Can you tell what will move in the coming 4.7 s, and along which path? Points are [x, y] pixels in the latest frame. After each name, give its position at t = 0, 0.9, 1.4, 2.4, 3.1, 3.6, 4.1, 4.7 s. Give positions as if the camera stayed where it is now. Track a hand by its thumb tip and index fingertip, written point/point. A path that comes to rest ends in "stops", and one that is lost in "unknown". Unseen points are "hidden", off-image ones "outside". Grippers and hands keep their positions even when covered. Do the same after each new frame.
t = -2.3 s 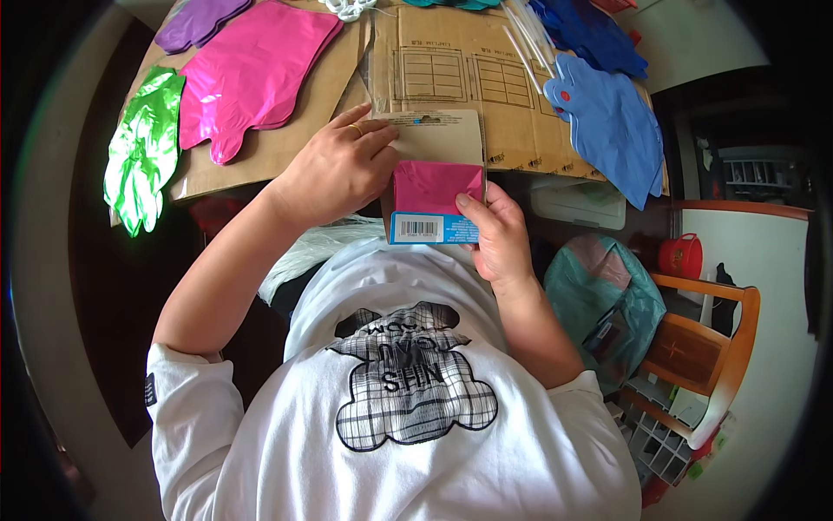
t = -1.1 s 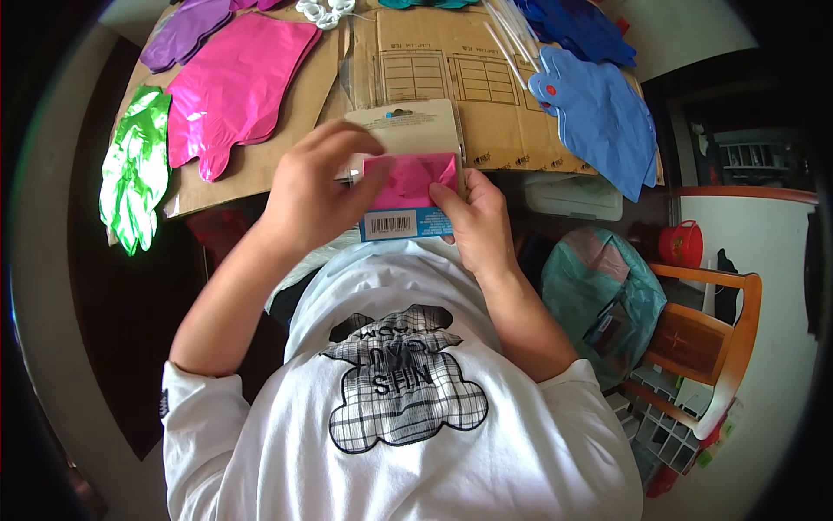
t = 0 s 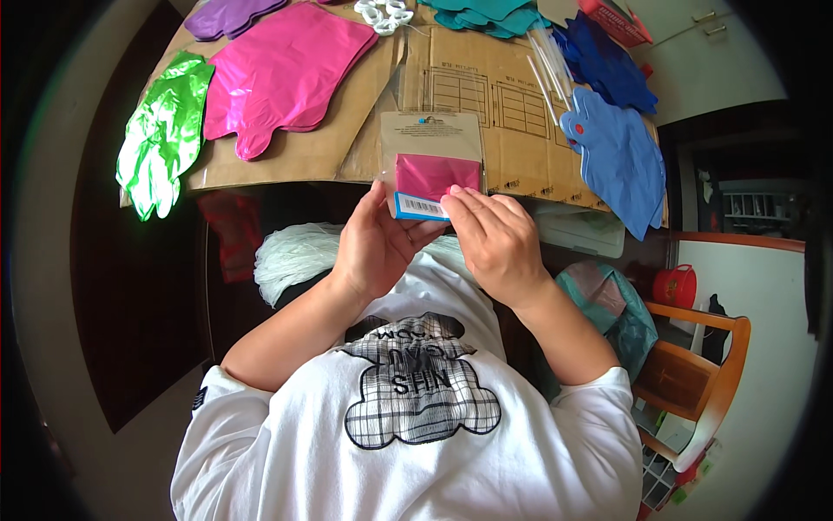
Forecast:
clear packet with printed card and folded pink balloons: [433, 167] [420, 145] [416, 137] [422, 149] [435, 170] [436, 161] [442, 157] [435, 157]
left hand: [381, 180]/[430, 181] [421, 199]/[435, 187] [414, 196]/[433, 191] [401, 199]/[421, 202] [411, 224]/[428, 227] [408, 214]/[424, 226] [416, 217]/[423, 217] [430, 224]/[435, 241]
right hand: [460, 219]/[454, 194] [446, 204]/[433, 177] [438, 195]/[425, 165] [466, 201]/[477, 187] [467, 220]/[463, 219] [474, 215]/[463, 213] [472, 219]/[460, 220] [480, 209]/[468, 212]

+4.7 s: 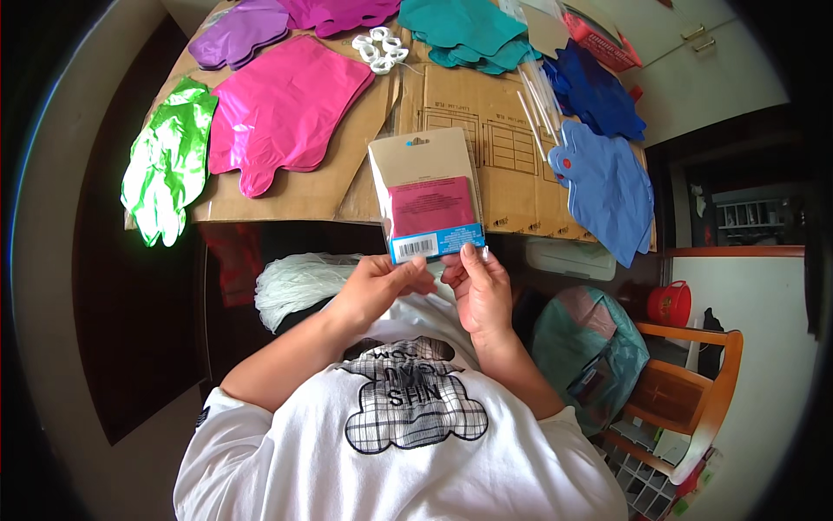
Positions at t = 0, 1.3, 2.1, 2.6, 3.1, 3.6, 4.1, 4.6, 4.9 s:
clear packet with printed card and folded pink balloons: [428, 197] [426, 223] [442, 215] [421, 267] [417, 258] [454, 246] [451, 240] [447, 235] [447, 245]
left hand: [423, 261]/[428, 277] [395, 185]/[390, 193] [370, 167]/[387, 140] [354, 252]/[381, 164] [335, 220]/[377, 181] [388, 210]/[398, 182] [387, 212]/[397, 179] [377, 218]/[386, 189] [384, 225]/[389, 185]
right hand: [470, 246]/[459, 248] [480, 265]/[473, 263] [484, 266]/[477, 261] [502, 271]/[507, 262] [503, 276]/[508, 267] [526, 311]/[525, 305] [541, 286]/[531, 282] [551, 268]/[541, 259] [544, 280]/[535, 277]

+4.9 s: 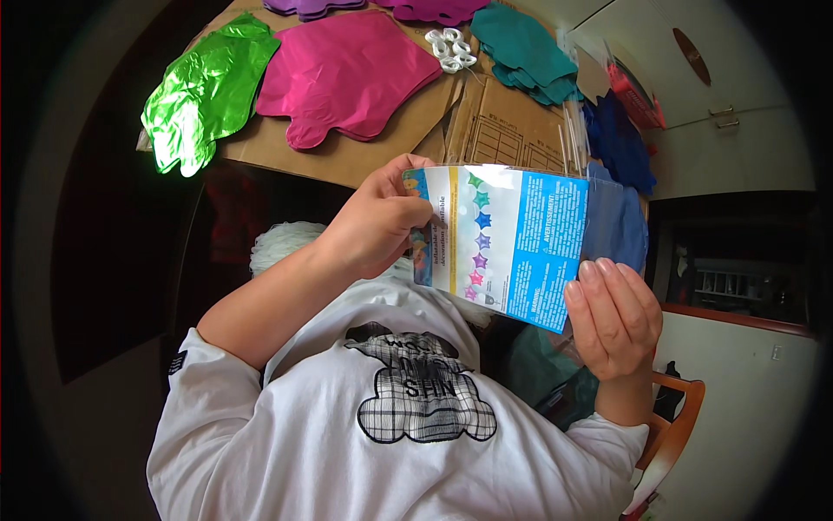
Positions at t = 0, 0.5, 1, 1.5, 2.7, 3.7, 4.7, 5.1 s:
clear packet with printed card and folded pink balloons: [498, 242] [505, 241] [498, 239] [508, 241] [454, 218] [463, 192] [475, 150] [471, 150]
thin white straw: [566, 159] [566, 159] [566, 159] [566, 159] [566, 159] [566, 159] [559, 153] [517, 232]
left hand: [438, 210]/[449, 175] [451, 212]/[463, 189] [436, 218]/[461, 190] [443, 214]/[452, 201] [435, 232]/[440, 230] [439, 231]/[436, 217] [456, 201]/[464, 181] [450, 198]/[456, 190]
right hand: [575, 289]/[574, 284] [577, 292]/[572, 286] [569, 292]/[564, 288] [582, 285]/[579, 279] [480, 274]/[474, 275] [480, 275]/[491, 245] [564, 178]/[572, 181] [531, 260]/[540, 256]

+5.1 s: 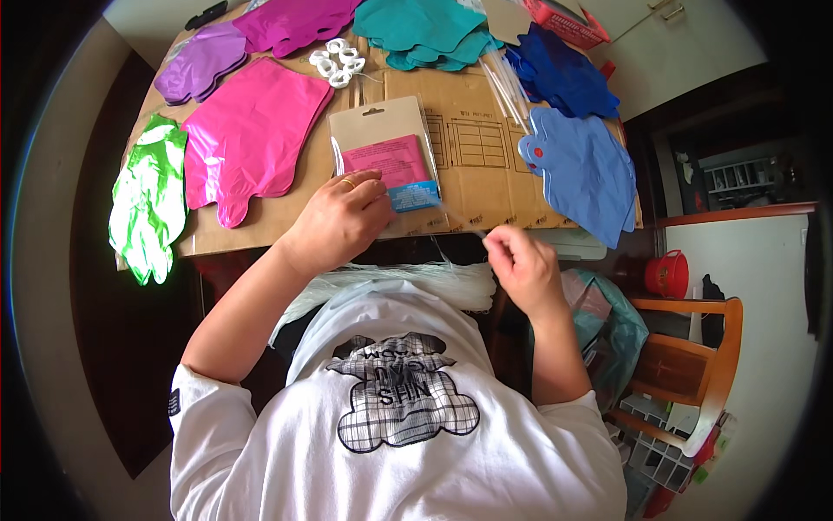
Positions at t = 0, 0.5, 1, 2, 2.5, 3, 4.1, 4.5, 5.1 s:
clear packet with printed card and folded pink balloons: [384, 158] [385, 159] [386, 159] [392, 168] [404, 176] [408, 177] [419, 185] stops
thin white straw: [462, 221] [445, 232] [435, 229] [434, 159] [446, 177] [447, 165] [456, 183] stops
left hand: [383, 213]/[384, 204] [381, 216]/[381, 206] [374, 213]/[377, 203] [402, 222]/[406, 202] [399, 226]/[410, 212] [400, 231]/[416, 216] stops
right hand: [491, 242]/[498, 236] [480, 260]/[481, 245] [469, 256]/[469, 242] [453, 219]/[449, 203] [470, 234]/[475, 228] [470, 233]/[473, 224] [467, 258]/[471, 256] [468, 286]/[476, 278] [464, 333]/[472, 332]

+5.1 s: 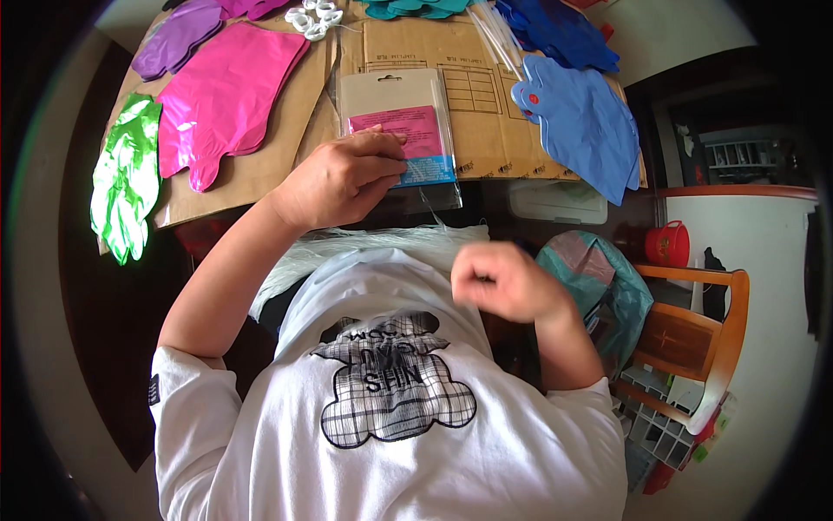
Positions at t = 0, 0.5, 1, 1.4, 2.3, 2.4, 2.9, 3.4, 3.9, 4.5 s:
clear packet with printed card and folded pink balloons: [397, 130] [378, 140] [377, 152] [401, 267] [385, 168] [373, 161] [356, 141] [353, 140] [343, 137] [351, 128]
thin white straw: [442, 126] [427, 131] [431, 144] [430, 146] [426, 152] [426, 153] [403, 128] [402, 127] [396, 121] [404, 117]
left hand: [387, 179]/[401, 169] [328, 229]/[322, 223] [359, 220]/[368, 218] [357, 262]/[362, 237] [361, 241]/[359, 236] [360, 228]/[363, 232] [345, 199]/[350, 212] [343, 196]/[347, 211] [337, 246]/[329, 199] [345, 205]/[382, 158]
right hand: [458, 293]/[466, 291] [452, 220]/[451, 204] [433, 205]/[419, 209] [435, 241]/[425, 222] [426, 235]/[425, 223] [428, 213]/[417, 213] [459, 180]/[447, 180] [436, 223]/[443, 202] [419, 189]/[417, 167] [418, 163]/[436, 159]

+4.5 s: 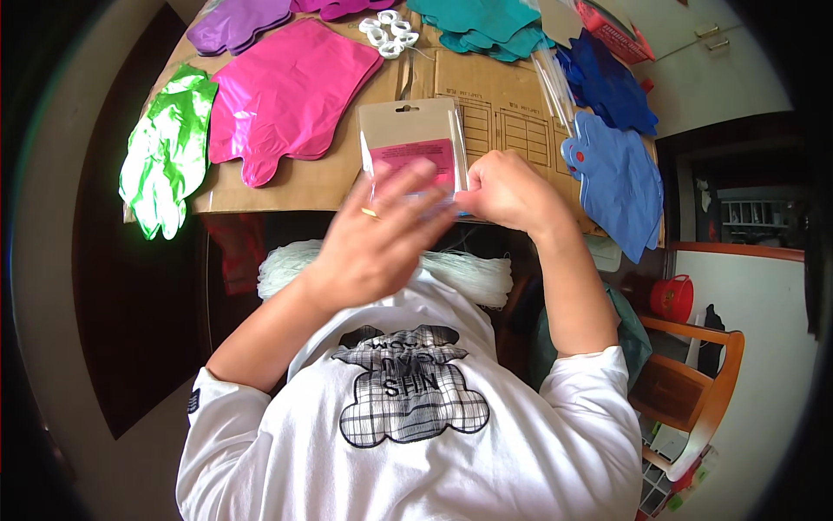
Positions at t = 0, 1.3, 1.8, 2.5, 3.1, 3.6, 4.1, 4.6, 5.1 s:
pink star foil balloon: hidden [285, 89] [285, 89] [284, 81] [284, 77] [111, 68] [377, 59] [395, 136] [347, 69]
pink star foil balloon: hidden hidden hidden hidden [289, 79] [114, 68] [381, 62] [399, 137] [647, 127]
left hand: [402, 233]/[448, 198] [284, 192]/[304, 178] [270, 137]/[260, 134] [317, 101]/[307, 98] [311, 95]/[307, 101] unknown
right hand: [468, 201]/[486, 200] [605, 372]/[601, 370] [630, 334]/[632, 332] [366, 105]/[361, 99] [361, 114]/[343, 100] [355, 118]/[345, 105] [424, 38]/[418, 27] [531, 119]/[553, 110] [663, 138]/[656, 127]

